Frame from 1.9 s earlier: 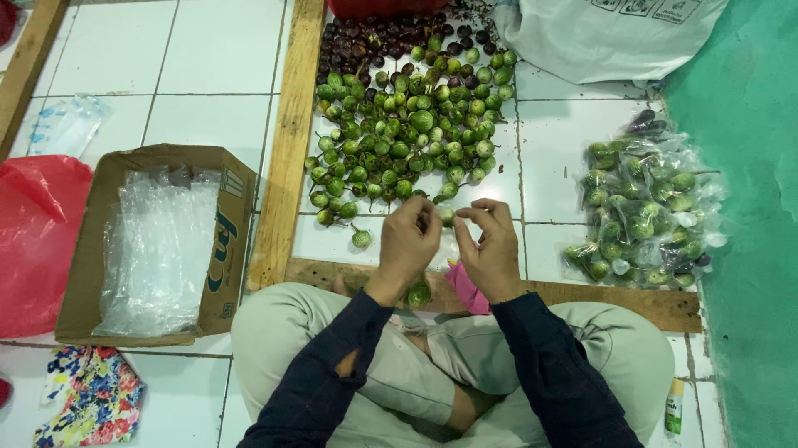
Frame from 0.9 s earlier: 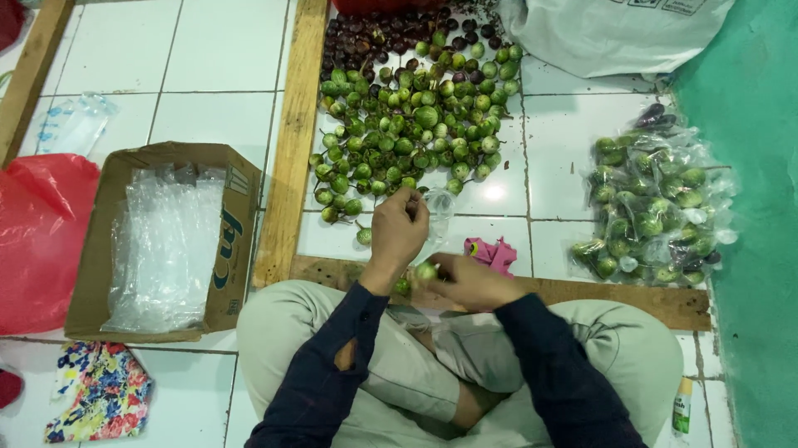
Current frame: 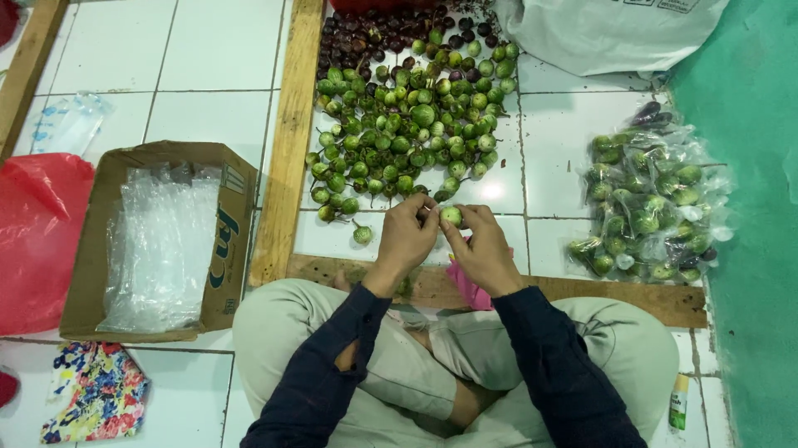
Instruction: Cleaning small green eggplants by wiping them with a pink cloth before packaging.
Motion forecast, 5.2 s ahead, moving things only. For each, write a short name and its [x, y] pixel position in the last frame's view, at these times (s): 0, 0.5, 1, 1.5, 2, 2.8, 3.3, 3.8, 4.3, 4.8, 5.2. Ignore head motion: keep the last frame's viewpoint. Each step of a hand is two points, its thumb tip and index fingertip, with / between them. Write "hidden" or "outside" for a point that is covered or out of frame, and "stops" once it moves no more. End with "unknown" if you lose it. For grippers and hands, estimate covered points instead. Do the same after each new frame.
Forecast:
small clear plastic bag: [440, 239] [440, 240] [443, 235] [435, 220] [439, 224] [440, 238] [438, 239] [444, 237] [448, 229] stops
small green eggplant: [404, 286] [404, 286] [404, 286] [404, 286] [422, 257] [447, 216] [446, 218] [447, 225] [448, 229] hidden hidden
left hand: [437, 210]/[438, 210] [436, 210]/[438, 212] [434, 210]/[439, 210] [422, 206]/[427, 203] [422, 208]/[426, 206] [429, 209]/[434, 210] [428, 211]/[433, 207] [433, 215]/[434, 215] [436, 214]/[436, 214] [437, 227]/[429, 228] [427, 223]/[428, 216]
right hand: [442, 222]/[449, 209] [444, 224]/[459, 221] [450, 221]/[464, 233] [433, 230]/[439, 242] [390, 286]/[394, 289] [438, 220]/[450, 207] [439, 223]/[449, 208] [455, 219]/[461, 210] [458, 230]/[459, 211] [462, 222]/[455, 212] [462, 225]/[452, 213]

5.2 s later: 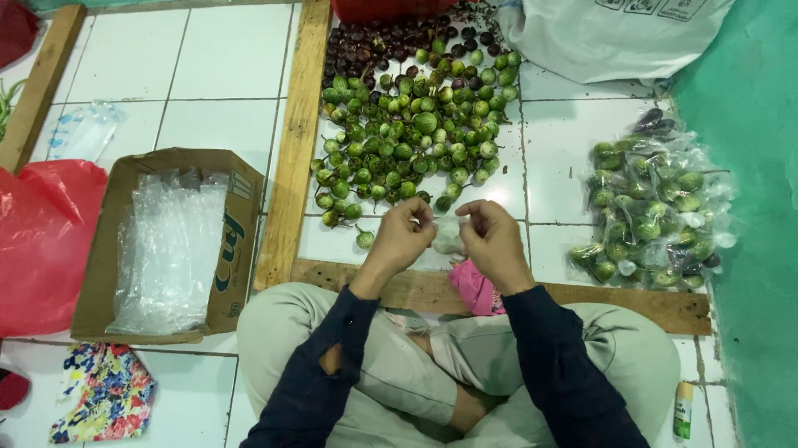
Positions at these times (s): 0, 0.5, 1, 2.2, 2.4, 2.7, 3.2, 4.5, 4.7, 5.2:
small clear plastic bag: [448, 235] [446, 233] [445, 234] [473, 208] [487, 278] [450, 308] [450, 248] [455, 249] [442, 252] [438, 268]
left hand: [432, 228]/[432, 221] [431, 215]/[433, 209] [437, 225]/[445, 194] [444, 217]/[455, 201] [453, 240]/[467, 241] [452, 283]/[459, 279] [448, 242]/[457, 224] [440, 247]/[437, 241] [432, 249]/[429, 242] [439, 239]/[443, 241]
right hand: [465, 230]/[456, 218] [464, 220]/[462, 211] [457, 213]/[447, 212] [457, 243]/[449, 248] [448, 268]/[451, 266] [445, 279]/[442, 277] [455, 235]/[450, 219] [445, 246]/[445, 243] [444, 248]/[442, 244] [447, 257]/[443, 251]

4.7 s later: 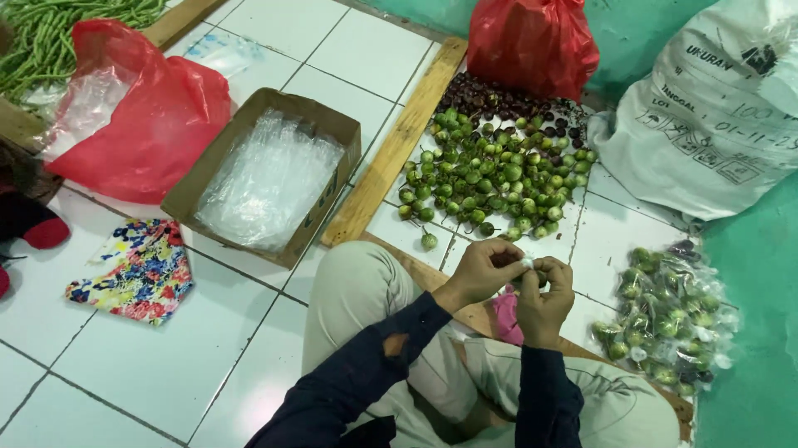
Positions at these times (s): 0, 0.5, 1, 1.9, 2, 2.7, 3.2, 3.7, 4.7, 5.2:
small clear plastic bag: [529, 274] [506, 289] [509, 293] [676, 376] [664, 377] [651, 378] stops
pink cloth: [506, 317] [506, 317] [506, 317] [506, 317] [506, 317] [537, 323] [521, 307] [541, 313] [531, 280] [553, 280]
small green eggplant: [429, 241] [429, 241] [429, 241] [429, 241] [429, 241] [429, 241] [429, 241] [429, 241] [429, 241] [480, 258]
left hand: [526, 267]/[524, 261] [516, 266]/[517, 270] [522, 275]/[525, 278] [675, 380]/[689, 363] [661, 376]/[671, 363] [555, 327]/[529, 304] [519, 303]/[512, 305] [551, 311]/[537, 311] [541, 296]/[533, 292] [446, 243]/[442, 246]
right hand: [530, 272]/[530, 268] [522, 282]/[521, 276] [526, 291]/[531, 274] [694, 385]/[699, 383] [682, 384]/[684, 384] [709, 362]/[718, 358] [517, 335]/[534, 314] [565, 301]/[552, 305] [544, 267]/[524, 266] [596, 265]/[565, 256]

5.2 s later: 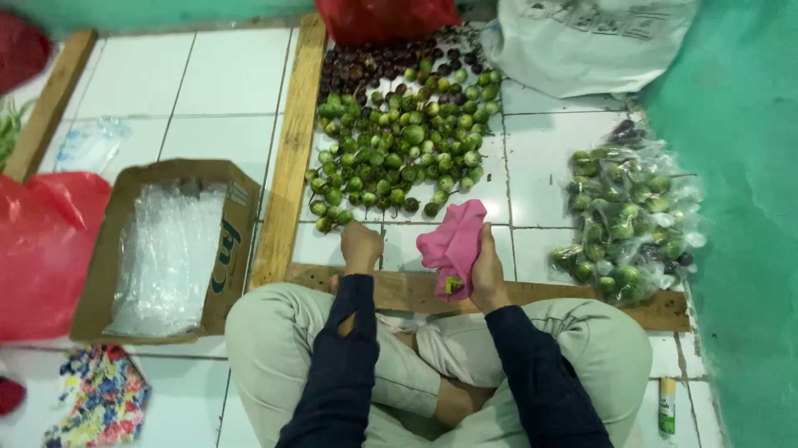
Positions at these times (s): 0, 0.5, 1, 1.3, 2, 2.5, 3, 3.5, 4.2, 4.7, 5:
pink cloth: [454, 246] [472, 242] [471, 236] [471, 240] [465, 244] [471, 237] [469, 241] [469, 242] [470, 242] [471, 240] [451, 239]
small green eggplant: [399, 246] [461, 246] [451, 242] [452, 241] [453, 239] [454, 238] [453, 239] [452, 241] [455, 241] [451, 231] [451, 233]
left hand: [370, 237]/[369, 241] [467, 257]/[465, 233] [466, 253]/[465, 229] [460, 251]/[465, 223] [463, 256]/[462, 225] [460, 255]/[458, 223] [463, 256]/[462, 226] [458, 256]/[464, 229] [461, 255]/[465, 230] [447, 235]/[452, 231] [439, 238]/[445, 242]
right hand: [478, 218]/[461, 214] [484, 233]/[468, 247] [478, 226]/[463, 240] [467, 227]/[455, 235] [460, 238]/[445, 242] [466, 229]/[451, 231] [460, 232]/[449, 235] [461, 229]/[452, 231] [467, 229]/[460, 249] [480, 231]/[457, 241] [441, 240]/[454, 239]

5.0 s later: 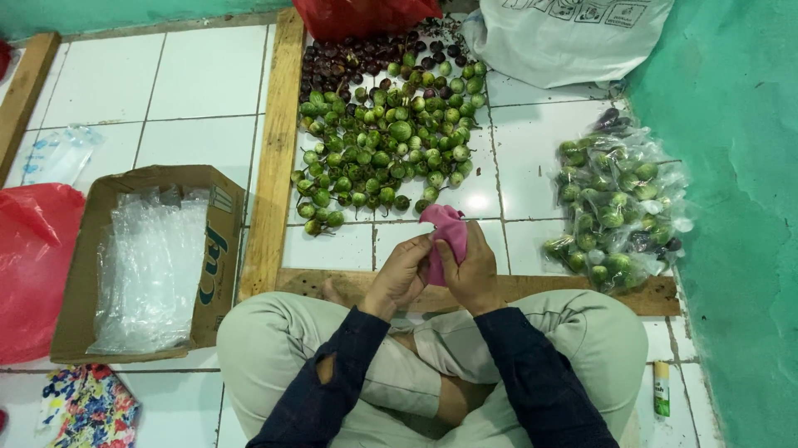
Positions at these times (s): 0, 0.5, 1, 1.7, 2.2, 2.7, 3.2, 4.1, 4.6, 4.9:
pink cloth: [445, 240] [445, 241] [461, 244] [463, 243] [467, 246] stops
left hand: [432, 238]/[439, 242] [431, 237]/[442, 235] [451, 251]/[450, 228] [458, 255]/[454, 227] [459, 255]/[457, 229] [459, 255]/[456, 229] [462, 255]/[454, 224] [457, 256]/[453, 230] stops
right hand: [436, 242]/[448, 240] [436, 246]/[447, 237] [461, 235]/[447, 239] [468, 232]/[453, 236] [468, 229]/[450, 241] [469, 229]/[453, 244] [464, 222]/[447, 239] [469, 227]/[453, 239] [476, 227]/[451, 246] [455, 234]/[446, 247]

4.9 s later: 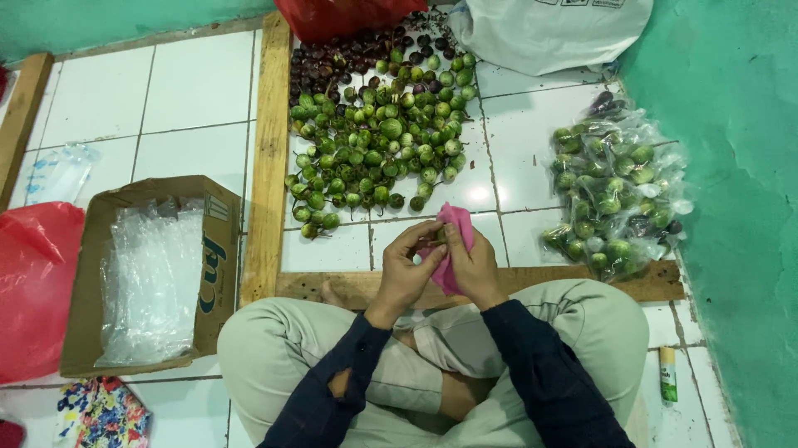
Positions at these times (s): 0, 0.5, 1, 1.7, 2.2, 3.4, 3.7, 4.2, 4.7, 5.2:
pink cloth: [454, 243] [452, 242] [453, 242] [453, 242] [456, 246] [449, 242] [442, 243] [450, 229] [446, 225] [439, 238]
left hand: [447, 247]/[442, 223] [445, 247]/[442, 222] [445, 243]/[441, 221] [447, 243]/[437, 218] [445, 240]/[444, 221] [424, 230]/[426, 225] [429, 231]/[427, 217] [420, 225]/[428, 217] [417, 228]/[427, 229] [425, 226]/[438, 227]
right hand: [445, 226]/[437, 240] [447, 227]/[437, 232] [451, 224]/[440, 234] [460, 220]/[440, 227] [462, 214]/[440, 220] [454, 223]/[431, 220] [449, 226]/[439, 220] [427, 243]/[429, 215] [427, 243]/[428, 228] [449, 221]/[438, 228]

